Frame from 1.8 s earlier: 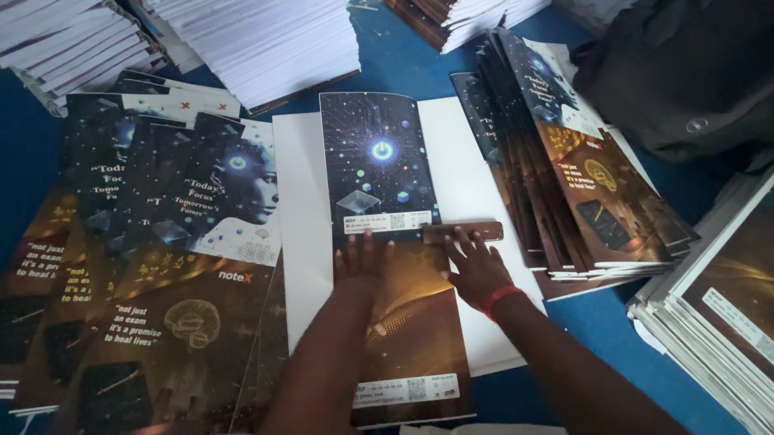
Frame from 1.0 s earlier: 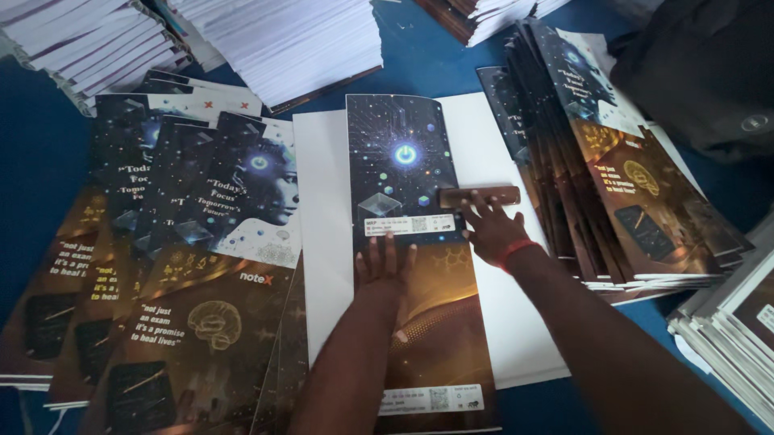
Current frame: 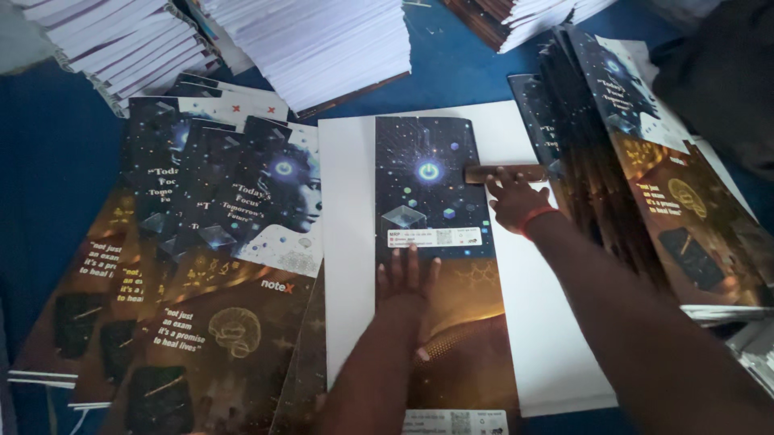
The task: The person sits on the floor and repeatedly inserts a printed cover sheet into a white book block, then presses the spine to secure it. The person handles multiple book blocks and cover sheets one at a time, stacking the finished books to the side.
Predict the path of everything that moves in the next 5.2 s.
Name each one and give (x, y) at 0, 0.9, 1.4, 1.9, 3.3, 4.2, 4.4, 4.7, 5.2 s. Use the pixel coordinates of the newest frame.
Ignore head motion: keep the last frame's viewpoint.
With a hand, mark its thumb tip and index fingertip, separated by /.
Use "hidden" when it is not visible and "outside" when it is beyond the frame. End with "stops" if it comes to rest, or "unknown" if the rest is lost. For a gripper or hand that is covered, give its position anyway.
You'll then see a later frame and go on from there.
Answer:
folded blue and brown printed cover: (439, 266) (441, 257) (437, 258) (438, 260) (456, 249) (444, 273) stops
brown wooden creasing block: (505, 174) (493, 139) (505, 140) (521, 175) hidden (529, 201) stops
left hand: (421, 349)/(435, 259) (428, 347)/(434, 259) (433, 345)/(434, 256) (426, 349)/(433, 257) (399, 146)/(384, 155) (388, 189)/(375, 186) (384, 184)/(384, 171) (401, 200)/(402, 195) (415, 232)/(408, 186)
right hand: (493, 204)/(489, 178) (482, 163)/(481, 139) (501, 162)/(497, 140) (515, 191)/(500, 160) (487, 175)/(499, 165) (473, 215)/(487, 205) (472, 215)/(491, 204) (471, 216)/(493, 205) (511, 198)/(523, 186)

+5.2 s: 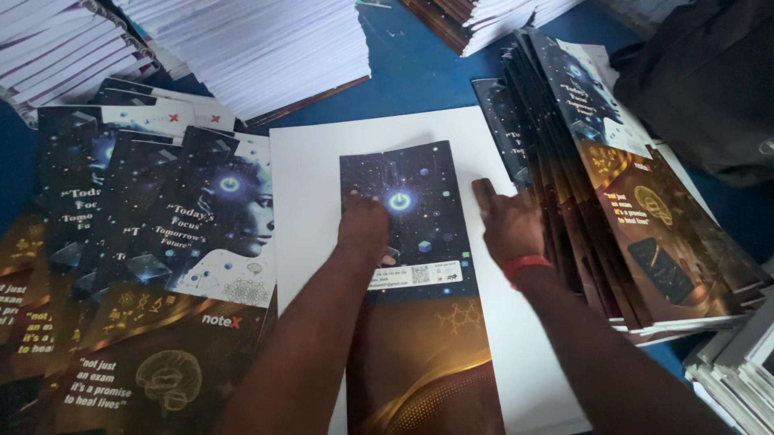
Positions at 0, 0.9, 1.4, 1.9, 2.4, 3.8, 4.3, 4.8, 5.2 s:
folded blue and brown printed cover: (414, 296) (422, 302) (418, 299) (420, 299) (419, 298) (422, 301) (419, 310) (422, 321) (423, 324)
brown wooden creasing block: (495, 214) (477, 252) (473, 257) (467, 221) (457, 173) (496, 241) (564, 365) outside outside
left hand: (383, 250)/(374, 202) (389, 262)/(374, 198) (381, 250)/(369, 198) (382, 226)/(373, 195) (380, 216)/(373, 196) (383, 236)/(381, 215) (402, 297)/(392, 269) (449, 409)/(424, 365) (451, 428)/(412, 375)
right hand: (480, 214)/(493, 201) (481, 279)/(466, 249) (458, 288)/(461, 252) (449, 250)/(456, 214) (444, 194)/(449, 170) (486, 239)/(477, 222) (549, 358)/(550, 355) (596, 414)/(590, 414) (485, 430)/(510, 402)

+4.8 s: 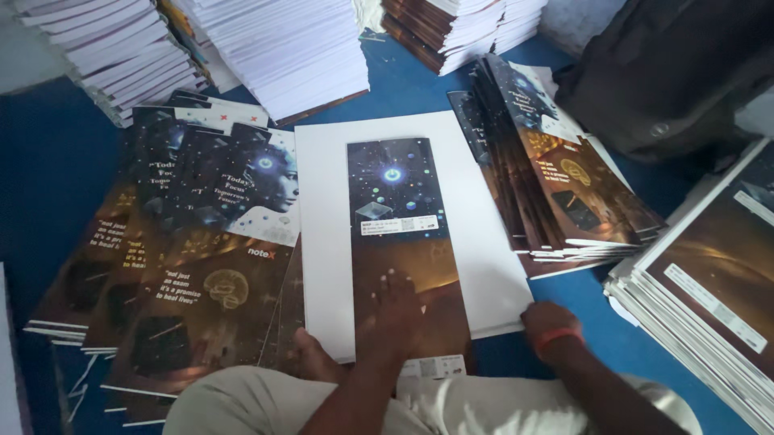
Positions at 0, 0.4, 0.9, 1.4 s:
folded blue and brown printed cover: (403, 245) (404, 250) (408, 231) (575, 88)
brown wooden creasing block: (541, 326) (547, 342) stops
left hand: (422, 307)/(404, 277) (422, 312)/(396, 280) (400, 299)/(384, 279) (397, 308)/(382, 285)
right hand: (531, 318)/(529, 322) (450, 329)/(470, 315) (455, 289)/(466, 264) (626, 142)/(625, 106)

